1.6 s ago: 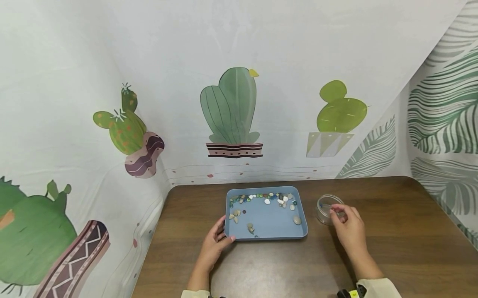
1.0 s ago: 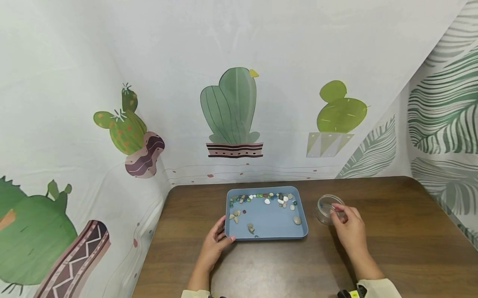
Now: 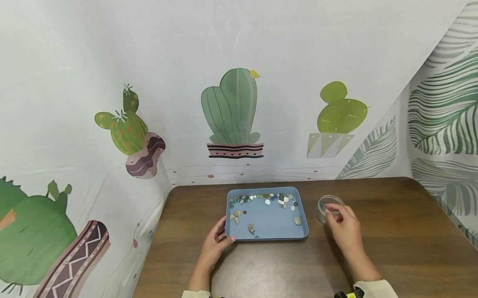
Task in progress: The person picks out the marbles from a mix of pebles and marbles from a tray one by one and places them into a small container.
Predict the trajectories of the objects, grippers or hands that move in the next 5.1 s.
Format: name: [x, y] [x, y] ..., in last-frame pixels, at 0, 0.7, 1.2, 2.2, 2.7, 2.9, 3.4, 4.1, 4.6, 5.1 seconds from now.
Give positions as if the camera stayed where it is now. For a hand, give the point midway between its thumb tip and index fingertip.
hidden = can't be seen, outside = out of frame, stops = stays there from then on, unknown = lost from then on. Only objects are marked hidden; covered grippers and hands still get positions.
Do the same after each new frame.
right hand: [330, 210] [310, 213] [295, 218] [267, 222] [258, 218] [255, 218] [246, 215] [236, 211] [234, 210] [233, 208]

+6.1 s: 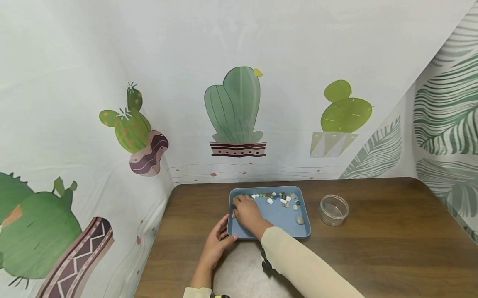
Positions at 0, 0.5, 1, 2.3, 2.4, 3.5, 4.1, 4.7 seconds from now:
clear glass marble: hidden hidden [237, 204] [243, 204] [244, 204] [264, 206] [278, 206] [297, 205]
right hand: [235, 207] [236, 207] [237, 207] [244, 205] [245, 205] [265, 209] [281, 207] [300, 205]

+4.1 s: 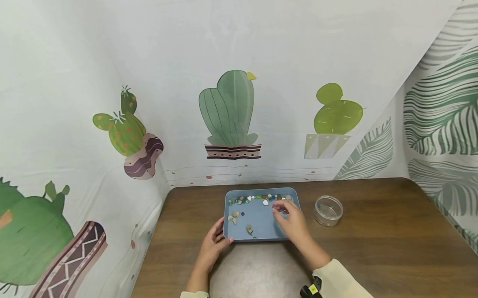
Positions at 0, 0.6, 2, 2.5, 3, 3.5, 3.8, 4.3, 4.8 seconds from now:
clear glass marble: [273, 208] [292, 206] [330, 207] [331, 208] hidden hidden hidden hidden hidden
right hand: [276, 209] [295, 206] [334, 208] [334, 206] [333, 206] [331, 206] [328, 207] [318, 208] [305, 211]

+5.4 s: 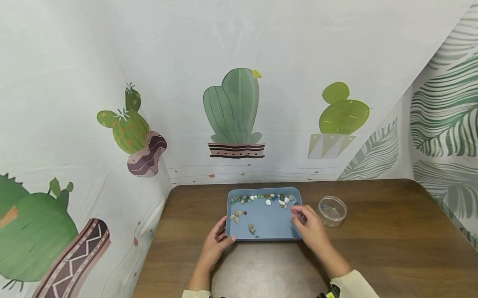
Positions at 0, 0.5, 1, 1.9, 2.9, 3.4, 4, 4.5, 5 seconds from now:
green glass marble: [258, 197] [258, 197] [258, 197] [258, 197] hidden hidden [253, 203] [253, 205] [252, 209]
right hand: [294, 214] [282, 213] [268, 213] [255, 208] [252, 203] [252, 204] [253, 208] stops

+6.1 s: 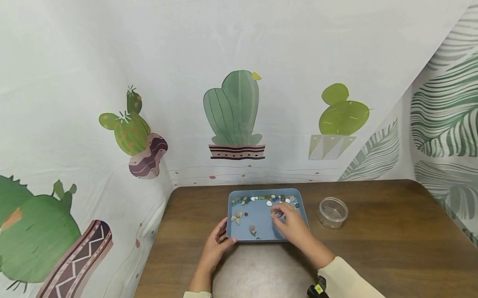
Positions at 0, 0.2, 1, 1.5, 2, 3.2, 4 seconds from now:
green glass marble: [273, 214] [279, 213] [307, 210] [324, 209] [332, 209] hidden hidden
right hand: [274, 215] [280, 215] [310, 211] [326, 208] [335, 209] [341, 204] [332, 207]

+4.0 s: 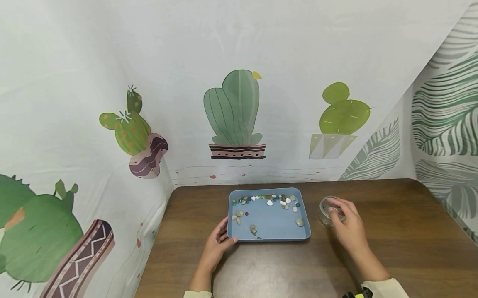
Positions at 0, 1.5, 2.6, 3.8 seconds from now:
right hand: [333, 206] [297, 213] [271, 214] [253, 209]

